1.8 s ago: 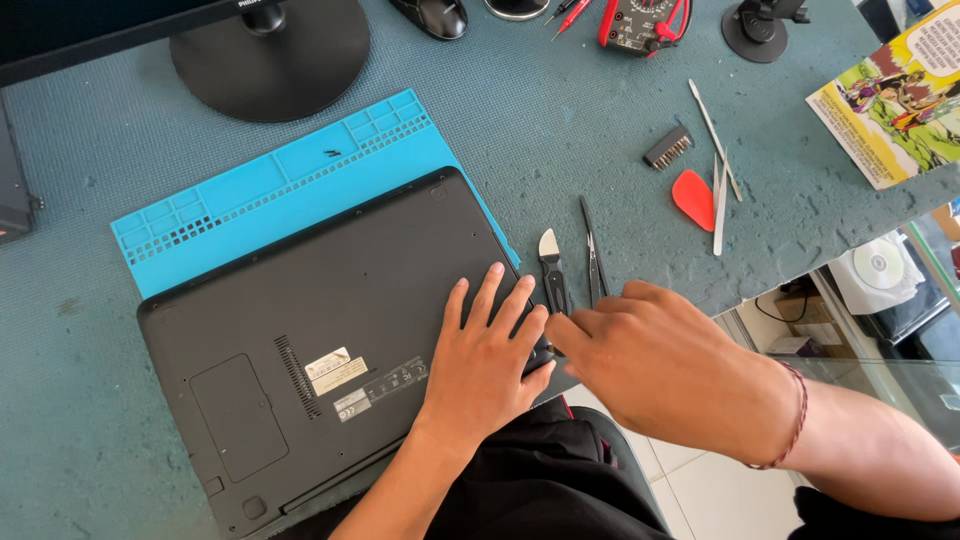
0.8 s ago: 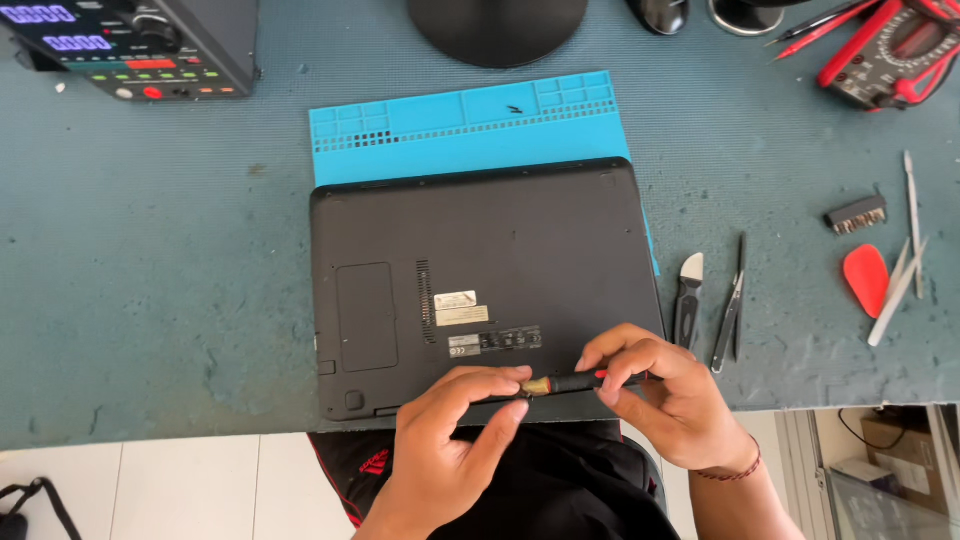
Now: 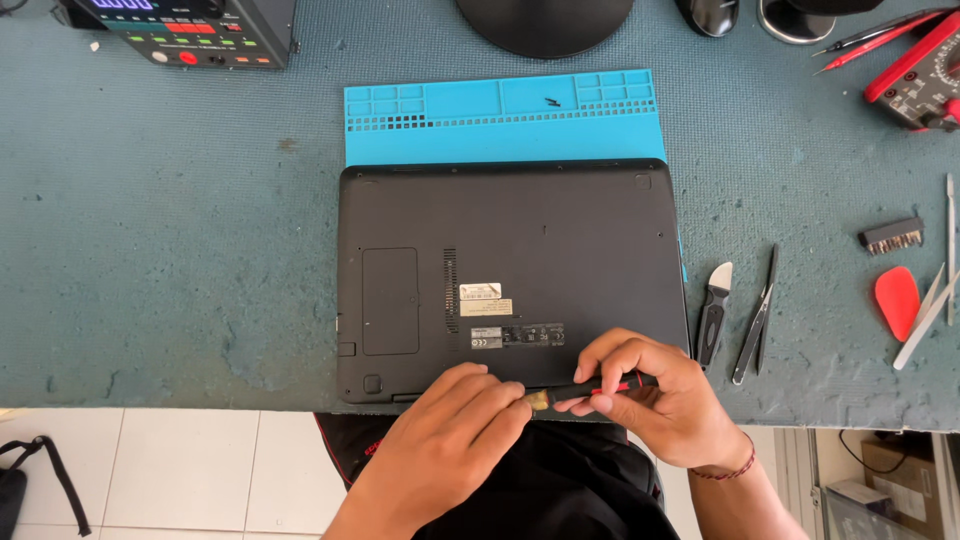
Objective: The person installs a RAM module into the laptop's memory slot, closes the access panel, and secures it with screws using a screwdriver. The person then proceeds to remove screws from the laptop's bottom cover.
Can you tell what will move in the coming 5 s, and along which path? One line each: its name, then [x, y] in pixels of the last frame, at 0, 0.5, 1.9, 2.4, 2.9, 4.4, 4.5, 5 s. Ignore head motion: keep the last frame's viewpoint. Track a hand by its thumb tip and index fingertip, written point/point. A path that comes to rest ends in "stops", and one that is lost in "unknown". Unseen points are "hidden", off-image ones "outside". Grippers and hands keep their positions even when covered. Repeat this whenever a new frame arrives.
black laptop: [510, 279] [510, 279] [510, 279] [510, 279] [510, 276] [513, 209] stops
black and red screwdriver: [582, 390] [587, 353] [492, 351] [495, 298] [658, 240] [366, 291] [360, 304] [326, 324]
left hand: [513, 404]/[520, 407] [448, 396]/[457, 389] [402, 390]/[408, 377] [398, 324]/[407, 324] [363, 272]/[355, 232] [395, 284]/[373, 149] [401, 293]/[376, 151] [394, 292]/[368, 160]
right hand: [596, 395]/[606, 397] [608, 349]/[617, 344] [502, 351]/[504, 329] [494, 296]/[505, 277] [690, 218]/[683, 231] [371, 296]/[365, 279] [361, 309]/[338, 292] [327, 322]/[287, 298]

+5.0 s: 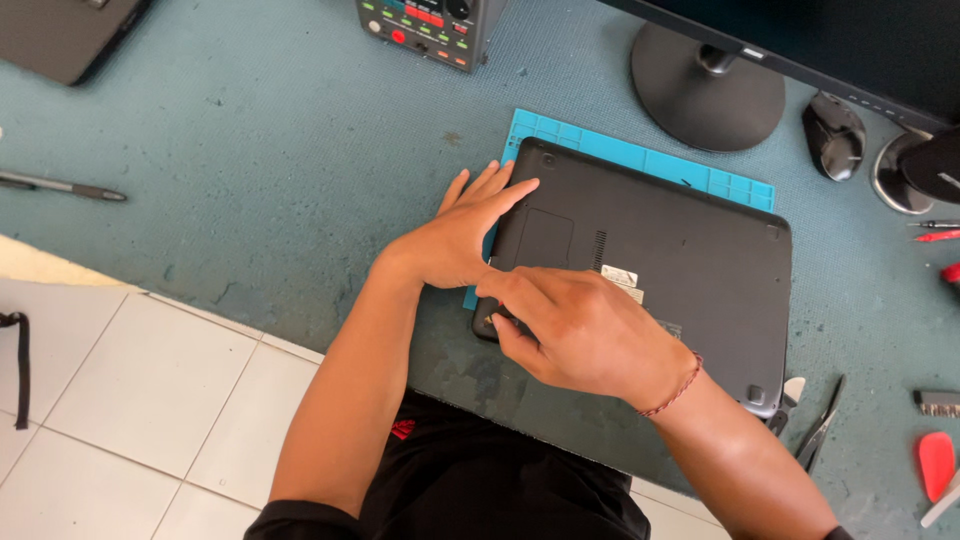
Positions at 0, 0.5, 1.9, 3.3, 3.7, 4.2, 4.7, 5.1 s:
left hand: [532, 305]/[535, 181] [525, 303]/[531, 178] [519, 293]/[528, 179] [515, 294]/[520, 212] stops
right hand: [498, 313]/[475, 280] [486, 314]/[489, 296] [490, 343]/[492, 309] [488, 317]/[541, 325] [489, 328]/[535, 329] [493, 349]/[496, 293] [484, 338]/[520, 312] [486, 316]/[534, 317]

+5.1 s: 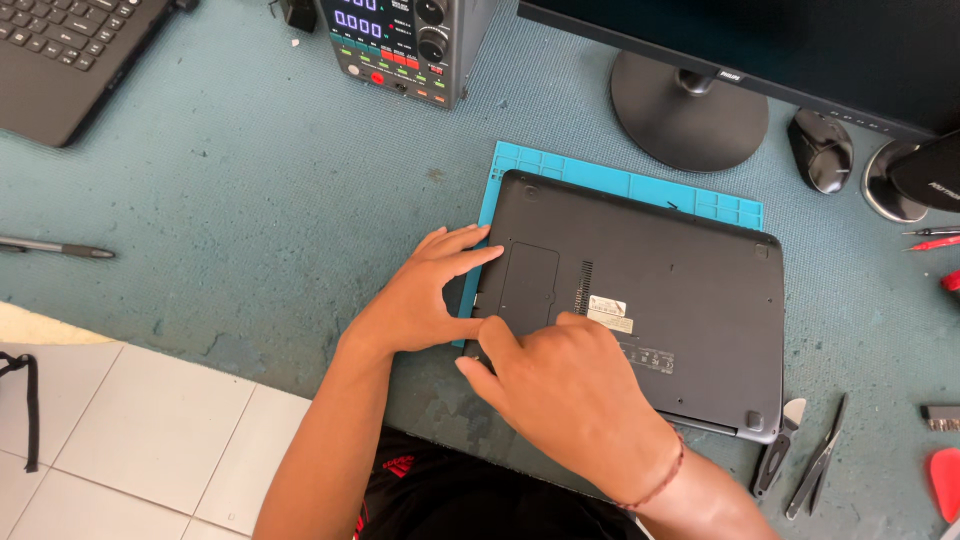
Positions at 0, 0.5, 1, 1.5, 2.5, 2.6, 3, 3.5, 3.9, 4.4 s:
left hand: [498, 326]/[504, 248] [494, 324]/[504, 249] [497, 328]/[503, 249] [490, 323]/[502, 250] [494, 325]/[501, 250] [481, 313]/[501, 251] [495, 326]/[500, 250] [498, 337]/[501, 251] stops
right hand: [468, 360]/[516, 360] [468, 357]/[497, 353] [478, 363]/[497, 348] [477, 373]/[495, 352] [462, 370]/[516, 373] [473, 367]/[493, 344] [465, 375]/[504, 373] [490, 390]/[485, 343] [461, 387]/[495, 343] [474, 397]/[478, 340]

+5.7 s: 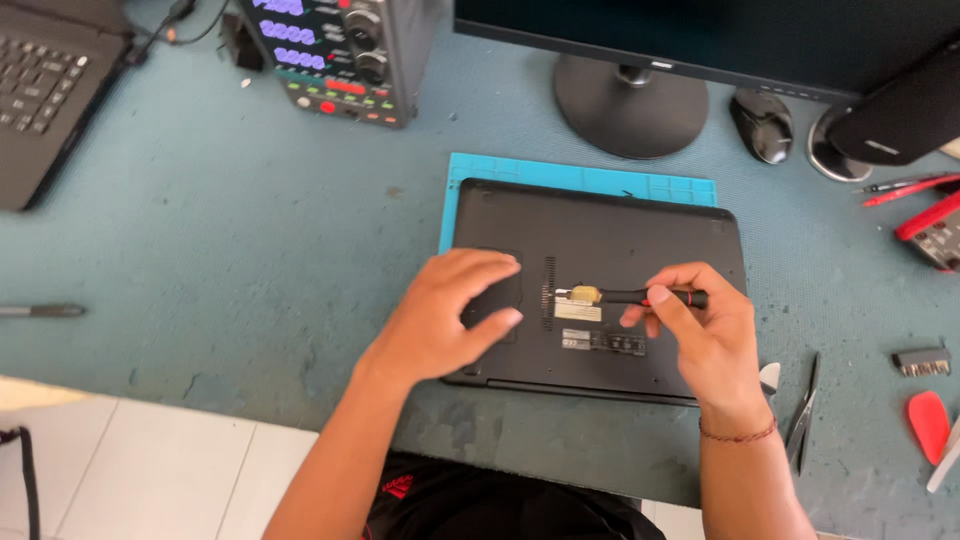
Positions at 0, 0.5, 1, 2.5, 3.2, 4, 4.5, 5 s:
black and red screwdriver: [630, 297] [667, 287] [663, 294] [672, 299] [666, 309] [725, 294] [603, 357] [579, 361]
left hand: [513, 315]/[519, 271] [606, 274]/[619, 271] [601, 276]/[612, 283] [596, 289]/[599, 278] [594, 288]/[591, 271] [578, 266]/[599, 256] [521, 245]/[519, 207] [548, 357]/[588, 267]
right hand: [659, 288]/[648, 288] [674, 294]/[675, 286] [676, 301]/[683, 285] [700, 301]/[705, 293] [690, 305]/[687, 306] [719, 284]/[778, 278] [599, 366]/[603, 343] [580, 368]/[581, 345]

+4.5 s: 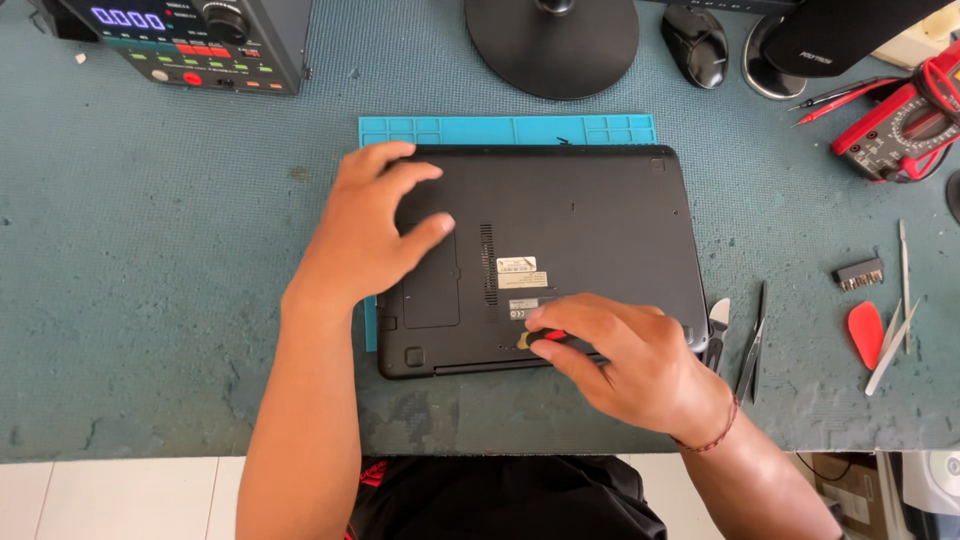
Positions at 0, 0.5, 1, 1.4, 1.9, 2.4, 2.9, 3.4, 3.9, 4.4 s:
black and red screwdriver: [543, 336] [517, 345] hidden hidden hidden hidden hidden hidden hidden hidden
left hand: [444, 219]/[437, 175] [492, 336]/[522, 232] [494, 335]/[523, 228] [493, 340]/[521, 233] [491, 342]/[517, 236] [491, 341]/[517, 234] [493, 344]/[516, 234] [495, 338]/[516, 233] [494, 335]/[514, 233] [489, 342]/[516, 234]
right hand: [540, 346]/[541, 321] [520, 351]/[516, 329] [510, 356]/[502, 336] [486, 345]/[556, 358] [490, 349]/[553, 358] [476, 343]/[551, 361] [487, 348]/[528, 330] [499, 383]/[511, 336] [558, 384]/[497, 343] [583, 379]/[526, 360]

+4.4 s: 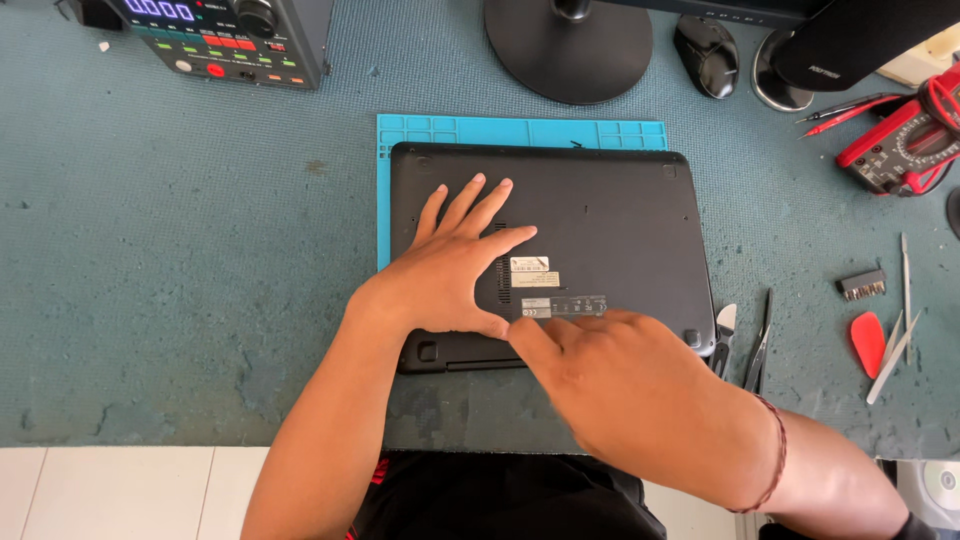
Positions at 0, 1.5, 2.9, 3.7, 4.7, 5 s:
right hand: [600, 374]/[545, 354] [522, 362]/[572, 358] [532, 354]/[576, 355] [524, 367]/[543, 350] [537, 375]/[575, 363] [529, 366]/[568, 358]

